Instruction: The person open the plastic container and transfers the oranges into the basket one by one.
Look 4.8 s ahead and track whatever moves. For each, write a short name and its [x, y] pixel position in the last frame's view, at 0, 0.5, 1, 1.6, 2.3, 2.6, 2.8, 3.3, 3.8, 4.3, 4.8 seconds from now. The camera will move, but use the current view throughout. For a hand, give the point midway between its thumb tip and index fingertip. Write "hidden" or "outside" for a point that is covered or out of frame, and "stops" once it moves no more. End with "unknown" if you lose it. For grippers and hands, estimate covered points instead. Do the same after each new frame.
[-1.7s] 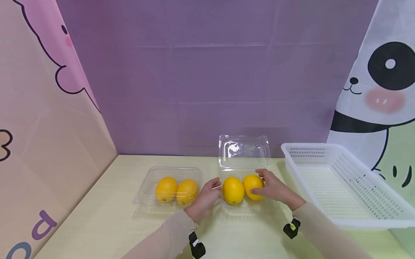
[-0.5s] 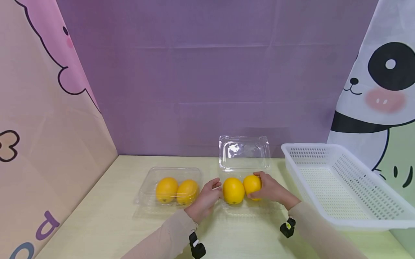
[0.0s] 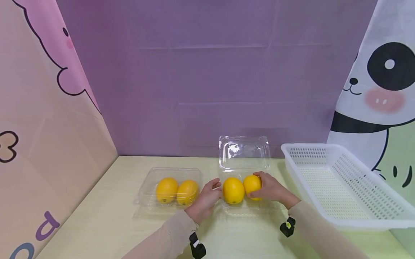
yellow-orange oval fruit: [253, 187] [254, 184] [255, 179] [258, 173] [262, 167] [266, 164] [268, 162] [273, 159] [282, 156] [291, 155] [299, 153]
right hand: [244, 184] [245, 181] [247, 177] [249, 171] [254, 166] [257, 163] [259, 161] [264, 158] [273, 155] [281, 154] [288, 152]

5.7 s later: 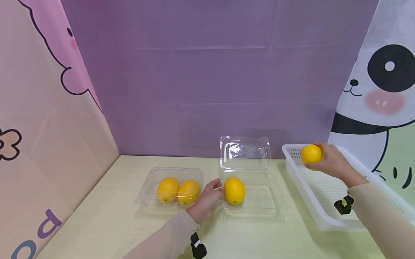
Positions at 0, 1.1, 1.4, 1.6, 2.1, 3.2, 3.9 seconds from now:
yellow-orange oval fruit: [311, 155] [314, 160] [315, 162] [316, 169] [345, 209] stops
right hand: [301, 154] [303, 159] [305, 160] [305, 161] [307, 160] [294, 155] [277, 155]

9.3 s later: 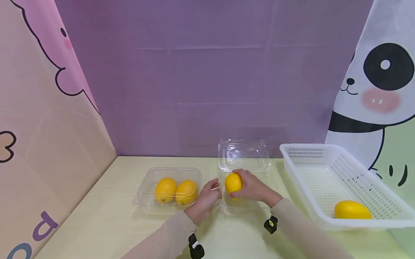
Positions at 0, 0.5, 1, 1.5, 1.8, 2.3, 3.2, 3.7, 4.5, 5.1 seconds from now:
yellow-orange oval fruit: [233, 185] [237, 180] [242, 176] [251, 168] [255, 165] [261, 161] [279, 153] [288, 151] [297, 152] [303, 156]
right hand: [226, 182] [229, 178] [234, 174] [242, 166] [245, 164] [252, 160] [269, 153] [277, 151] [286, 151] [292, 153]

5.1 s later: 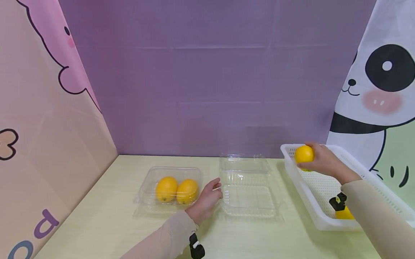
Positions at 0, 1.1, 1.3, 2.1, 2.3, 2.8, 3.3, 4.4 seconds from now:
yellow-orange oval fruit: [305, 157] [313, 165] [323, 193] stops
left hand: [215, 185] [215, 185] [215, 185] [216, 185] [216, 185] [218, 186] [219, 186] [224, 187]
right hand: [293, 154] [302, 161] [302, 159] [294, 151] [292, 151] [286, 150] [279, 151] [266, 153]

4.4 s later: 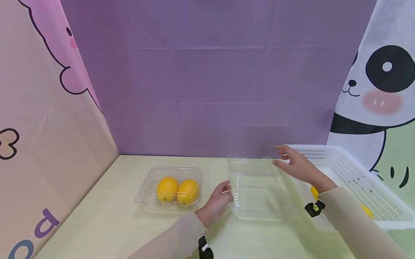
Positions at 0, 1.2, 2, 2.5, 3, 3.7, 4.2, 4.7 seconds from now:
left hand: [225, 188] [229, 188] [230, 188] [230, 186] [225, 181] [217, 173] [208, 172] [197, 168]
right hand: [266, 154] [256, 157] [248, 159] [242, 160] [236, 162] [228, 165] [220, 167] [211, 171]

